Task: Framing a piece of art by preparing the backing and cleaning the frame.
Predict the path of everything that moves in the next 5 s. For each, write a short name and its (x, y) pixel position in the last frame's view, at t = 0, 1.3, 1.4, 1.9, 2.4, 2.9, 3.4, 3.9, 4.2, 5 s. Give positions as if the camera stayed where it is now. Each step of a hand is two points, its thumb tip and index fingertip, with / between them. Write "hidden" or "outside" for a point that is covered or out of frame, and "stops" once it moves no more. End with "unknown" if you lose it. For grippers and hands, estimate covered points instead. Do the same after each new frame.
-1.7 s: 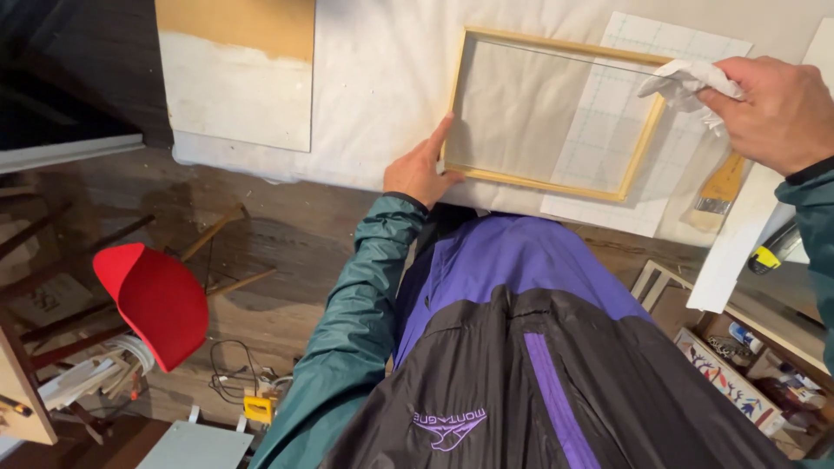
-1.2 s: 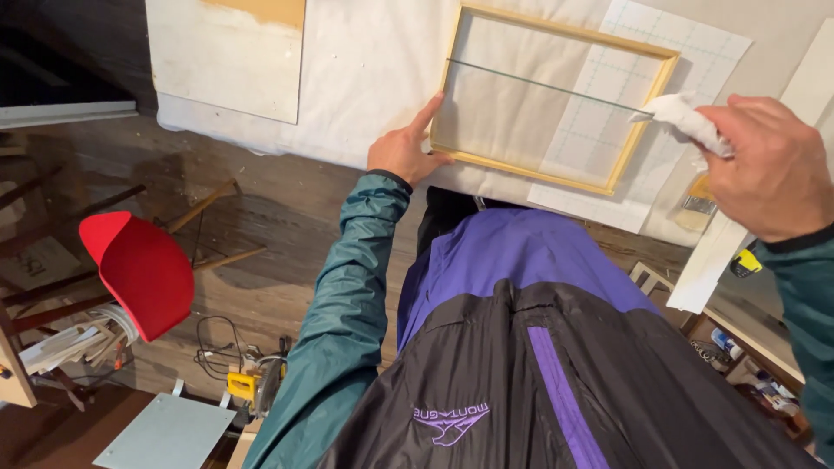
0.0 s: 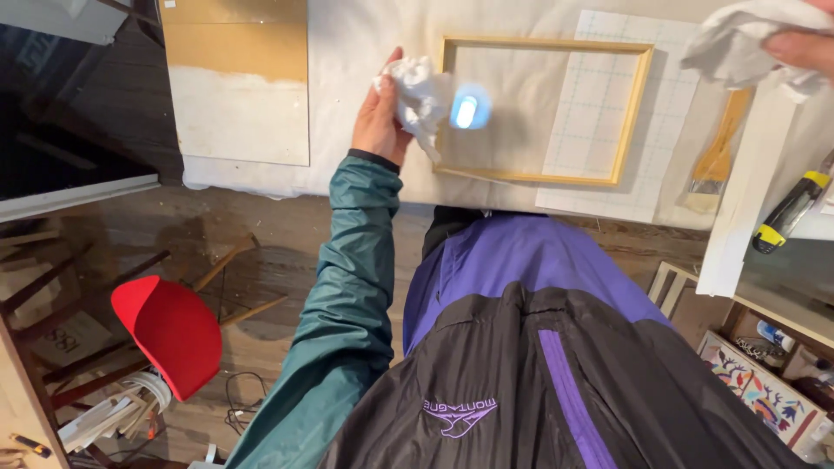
clear glass pane: (534, 117) (527, 141) (527, 147) (559, 128) (530, 120) (536, 109) (540, 111) (550, 111) (546, 107) (533, 106)
large white cleaning cloth: (745, 42) (655, 103) (653, 118) (699, 118) (627, 111) (623, 106) (624, 102) (636, 105) (633, 99) (620, 97)
small crumpled white tissue: (416, 99) (436, 146) (440, 150) (336, 141) (395, 136) (405, 131) (408, 131) (410, 180) (407, 174) (399, 156)
left hand: (384, 78)/(401, 56) (428, 130)/(441, 124) (430, 129)/(444, 126) (332, 132)/(343, 127) (410, 90)/(413, 84) (429, 85)/(429, 71) (430, 85)/(431, 72) (432, 135)/(438, 124) (424, 163)/(428, 160) (420, 123)/(422, 62)
right hand: (760, 45)/(753, 38) (687, 112)/(665, 106) (677, 116)/(656, 119) (726, 112)/(709, 104) (651, 103)/(635, 102) (654, 96)/(637, 94) (652, 92)/(638, 104) (664, 96)/(648, 92) (663, 90)/(646, 85) (645, 93)/(630, 103)

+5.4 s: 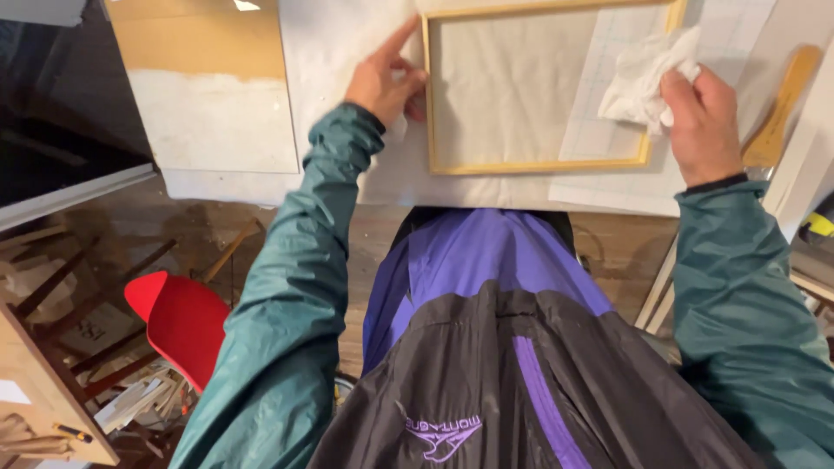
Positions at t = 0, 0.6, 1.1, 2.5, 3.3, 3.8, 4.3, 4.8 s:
light wooden picture frame: (547, 89) (547, 89) (547, 89) (547, 89) (547, 89) (547, 107) (540, 122) (536, 118)
clear glass pane: (547, 89) (547, 94) (546, 91) (506, 107) (506, 107) (514, 112) stops
large white cleaning cloth: (648, 79) (643, 72) (646, 67) (604, 102) (664, 115) (640, 162) (634, 181) (647, 183)
small crumpled white tissue: (396, 128) (404, 119) (404, 164) (383, 190) (391, 203) (395, 207) stops
left hand: (420, 76)/(420, 15) (424, 68)/(427, 9) (423, 121)/(427, 74) (393, 139)/(398, 111) (401, 150)/(402, 129) (400, 158)/(405, 138) stops
right hand: (676, 70)/(660, 84) (678, 52)/(665, 83) (686, 50)/(673, 80) (589, 135)/(603, 113) (657, 126)/(664, 132) (640, 169)/(636, 161) (628, 192)/(624, 178) (636, 209)/(619, 187)

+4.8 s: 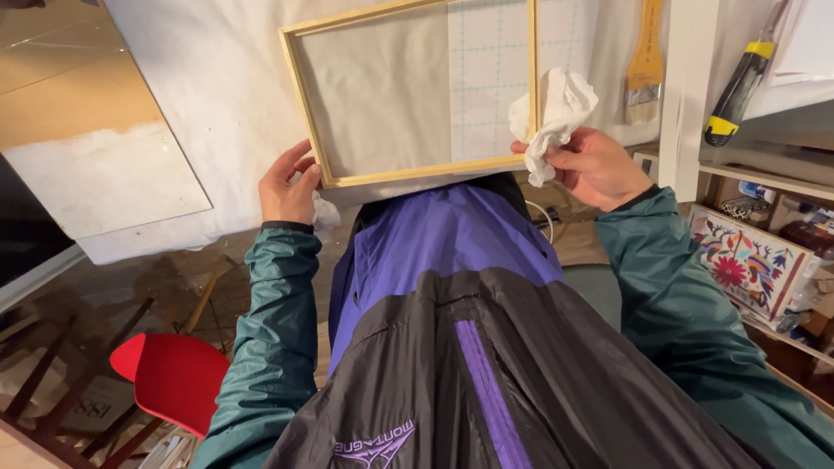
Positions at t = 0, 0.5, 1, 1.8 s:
large white cleaning cloth: (553, 120) (543, 124) (681, 17) (543, 17)
small crumpled white tissue: (325, 212) (328, 208) (325, 212) (307, 160)
left hand: (317, 167)/(312, 140) (317, 165)/(313, 139) (309, 162)/(307, 144) (293, 95)/(289, 79)
right hand: (550, 149)/(530, 132) (532, 159)/(523, 141) (672, 41)/(664, 38) (553, 15)/(556, 12)

